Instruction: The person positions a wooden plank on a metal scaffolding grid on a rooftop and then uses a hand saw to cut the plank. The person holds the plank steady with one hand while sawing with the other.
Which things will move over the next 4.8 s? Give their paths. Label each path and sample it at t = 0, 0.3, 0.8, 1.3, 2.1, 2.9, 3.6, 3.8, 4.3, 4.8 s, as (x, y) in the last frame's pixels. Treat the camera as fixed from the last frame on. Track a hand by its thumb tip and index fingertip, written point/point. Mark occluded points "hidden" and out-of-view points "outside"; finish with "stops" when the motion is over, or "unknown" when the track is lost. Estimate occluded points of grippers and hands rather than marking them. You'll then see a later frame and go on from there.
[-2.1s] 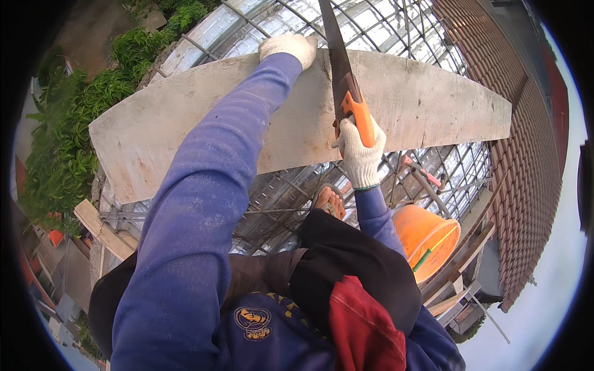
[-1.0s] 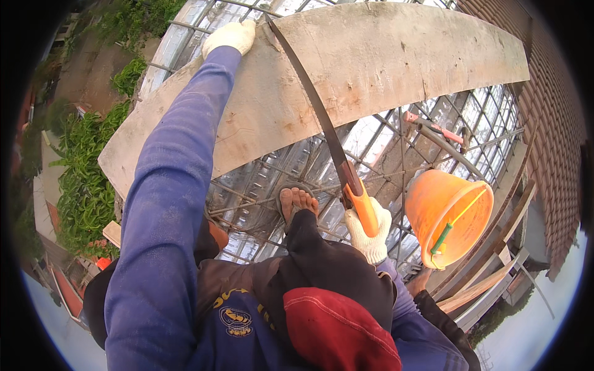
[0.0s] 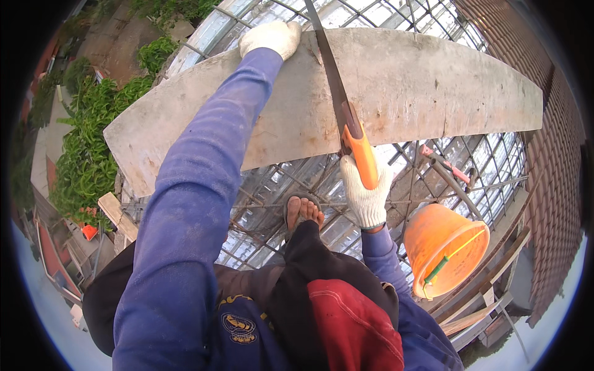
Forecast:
hand saw with orange handle: (340, 100) (345, 153) (346, 151) (340, 124) (347, 152) (334, 102) (346, 148) (332, 93) (333, 110) (341, 141)
right hand: (343, 160)/(348, 153) (346, 218)/(351, 207) (347, 212)/(352, 201) (346, 196)/(350, 187) (351, 217)/(354, 204) (340, 171)/(345, 166) (349, 218)/(354, 206) (339, 165)/(346, 163) (340, 179)/(344, 170) (348, 211)/(353, 197)

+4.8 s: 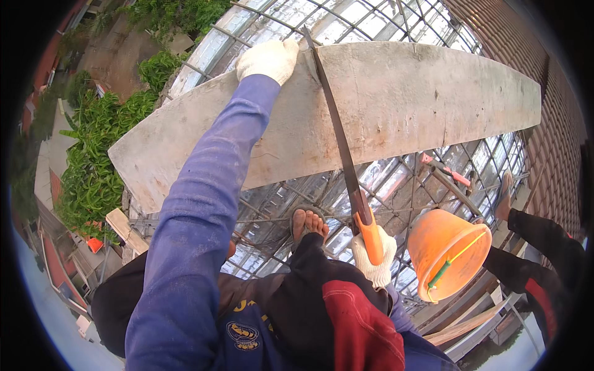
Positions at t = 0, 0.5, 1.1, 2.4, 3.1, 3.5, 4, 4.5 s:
hand saw with orange handle: (345, 156) (349, 177) (350, 165) (349, 188) (341, 139) (340, 152) (345, 157) (335, 135)
right hand: (354, 223)/(358, 209) (356, 248)/(359, 237) (356, 229)/(357, 220) (353, 248)/(356, 240) (342, 201)/(348, 199) (342, 218)/(347, 211) (350, 224)/(357, 221) (341, 210)/(348, 205)

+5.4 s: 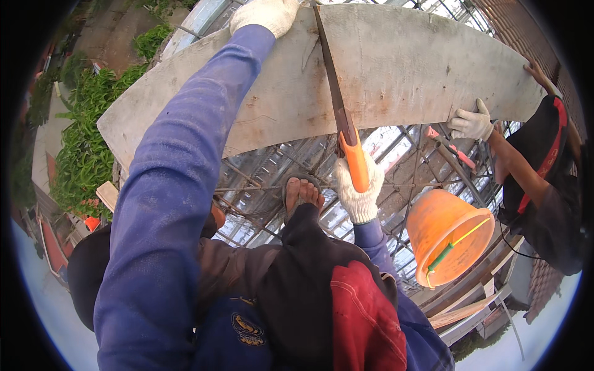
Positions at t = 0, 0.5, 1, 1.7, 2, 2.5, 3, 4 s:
hand saw with orange handle: (338, 104) (338, 106) (338, 117) (339, 110) (338, 110) (343, 69) (348, 56) (361, 102)
wide pale wooden plank: (320, 70) (319, 72) (321, 70) (320, 68) (318, 72) (327, 43) (333, 48) (332, 38)
left hand: (293, 1)/outside (293, 6)/(286, 12) (290, 3)/(275, 10) (280, 69)/(281, 90) (280, 121)/(302, 134) (280, 94)/(298, 89) (296, 81)/(309, 78) (304, 73)/(308, 64)
right hand: (339, 169)/(345, 167) (339, 173)/(345, 172) (338, 193)/(344, 193) (335, 178)/(340, 174) (337, 183)/(342, 179) (340, 148)/(350, 145) (342, 130)/(351, 126) (360, 210)/(366, 204)

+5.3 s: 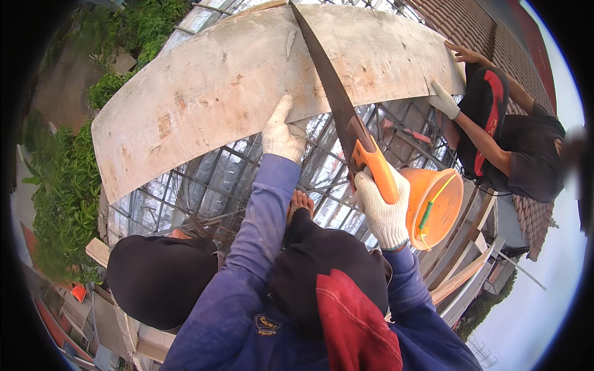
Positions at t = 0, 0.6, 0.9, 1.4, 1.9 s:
hand saw with orange handle: (342, 109) (362, 152) (347, 119) (356, 156) (361, 166)
right hand: (363, 187)/(364, 179) (378, 227)/(377, 213) (371, 194)/(370, 178) (375, 229)/(376, 212) (376, 241)/(379, 221)

